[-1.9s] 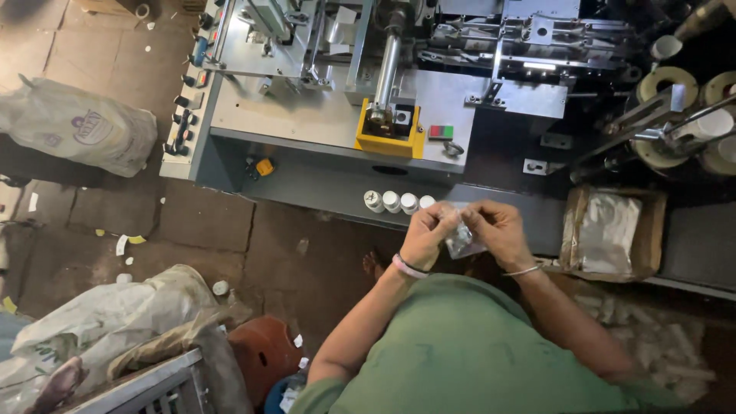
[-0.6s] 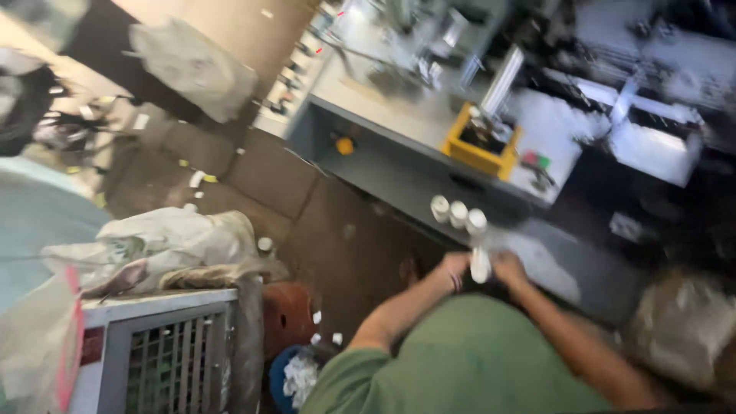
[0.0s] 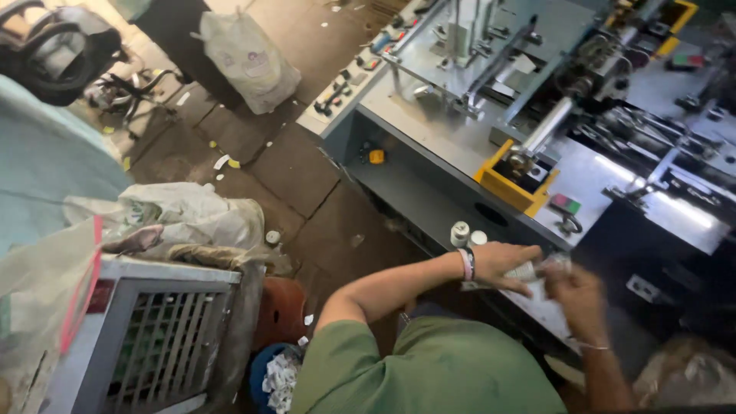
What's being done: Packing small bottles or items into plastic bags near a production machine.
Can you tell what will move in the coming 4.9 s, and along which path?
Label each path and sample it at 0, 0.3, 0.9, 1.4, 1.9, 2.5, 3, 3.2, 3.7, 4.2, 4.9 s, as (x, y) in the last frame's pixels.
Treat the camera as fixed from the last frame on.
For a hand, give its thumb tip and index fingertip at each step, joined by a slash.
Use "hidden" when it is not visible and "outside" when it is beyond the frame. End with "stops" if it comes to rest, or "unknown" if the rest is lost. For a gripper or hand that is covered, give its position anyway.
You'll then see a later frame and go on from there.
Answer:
clear plastic bag: hidden hidden hidden outside (660, 304) (673, 309) (596, 284) (586, 289) (506, 269) (498, 253) (576, 248)
stack of white paper cups: (500, 249) (500, 249) (500, 249) (500, 249) (500, 249) (500, 249) (500, 249) (500, 249) (500, 249) (484, 272) (562, 251)
left hand: (532, 291)/(536, 263) (593, 329)/(625, 305) (538, 345)/(531, 342) (540, 328)/(536, 324) (650, 313)/(652, 304) (667, 313)/(673, 300) (601, 266)/(598, 266) (566, 264)/(562, 279) (496, 258)/(498, 267) (480, 267)/(478, 268) (578, 265)/(584, 243)
right hand: (546, 277)/(541, 277) (601, 341)/(607, 335) (724, 380)/(723, 378) outside (666, 312)/(678, 322) (683, 308)/(688, 307) (609, 277)/(603, 279) (605, 279)/(596, 287) (529, 266)/(523, 278) (493, 270)/(496, 268) (573, 256)/(574, 254)

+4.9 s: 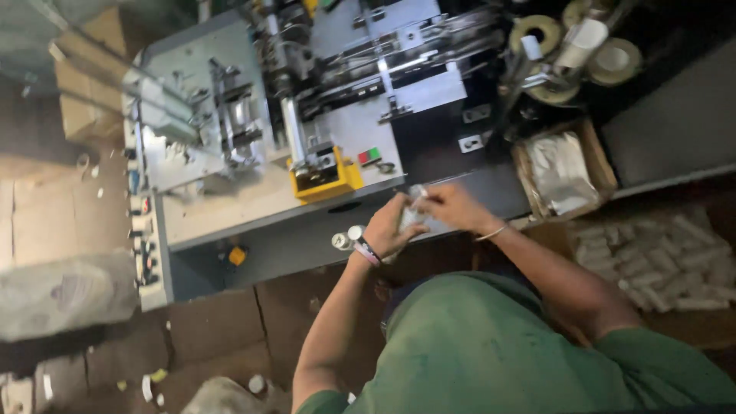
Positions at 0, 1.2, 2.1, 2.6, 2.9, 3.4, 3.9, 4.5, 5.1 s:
clear plastic bag: hidden (584, 152) (496, 186) (476, 226) (433, 218) (384, 244) (403, 286) (372, 235) (394, 262)
stack of white paper cups: (355, 233) (355, 233) (355, 233) (355, 233) (355, 233) (355, 233) (355, 233) (355, 233) (387, 257)
left hand: (424, 221)/(412, 204) (488, 273)/(488, 272) (489, 202)/(491, 208) (468, 230)/(469, 231) (420, 212)/(423, 207) (371, 239)/(383, 239) (353, 274)/(371, 284) (371, 242)/(370, 240) (381, 249)/(384, 247)
right hand: (420, 211)/(420, 206) (584, 167)/(586, 168) (495, 177)/(511, 166) (481, 185)/(479, 180) (430, 203)/(431, 203) (390, 226)/(393, 230) (408, 243)/(410, 262) (365, 224)/(369, 224) (383, 242)/(383, 244)

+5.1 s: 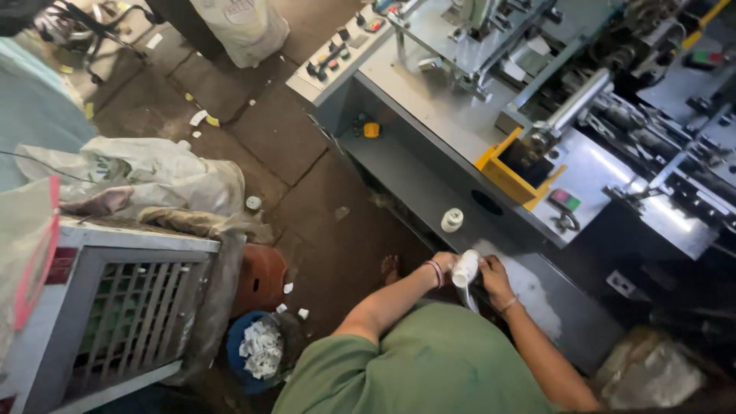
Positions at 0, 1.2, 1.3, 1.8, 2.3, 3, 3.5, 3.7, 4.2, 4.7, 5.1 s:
clear plastic bag: (466, 278) (626, 404) outside hidden hidden hidden hidden hidden hidden hidden hidden
stack of white paper cups: (465, 269) (602, 389) outside hidden hidden hidden hidden hidden hidden hidden hidden
stack of white paper cups: hidden hidden hidden hidden hidden (645, 305) (574, 296) (535, 272) (546, 275) stops
left hand: (466, 258)/(470, 260) (594, 396)/(661, 395) (568, 379)/(614, 376) (545, 353)/(530, 344) (586, 308)/(592, 289) (598, 313)/(604, 277) (486, 270)/(474, 240) (499, 259)/(496, 235) (490, 295)/(491, 290) (559, 327)/(562, 322) (556, 322)/(563, 302)
right hand: (479, 259)/(475, 258) outside/(625, 409) outside outside outside (641, 328)/(662, 299) (552, 297)/(570, 282) (521, 278)/(534, 263) outside outside (558, 314)/(565, 300)

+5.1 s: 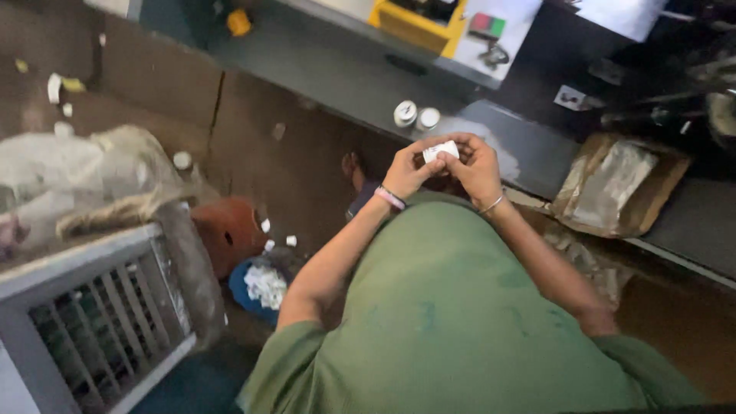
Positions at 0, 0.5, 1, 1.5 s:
stack of white paper cups: (428, 118) (413, 116) stops
short stack of white paper cups: (440, 151) (381, 156) outside outside
left hand: (441, 163)/(445, 139) (372, 147)/(384, 156) outside (331, 50)/(293, 31)
right hand: (442, 154)/(445, 136) (403, 126)/(415, 101) (457, 186)/(463, 179) (591, 174)/(591, 171)

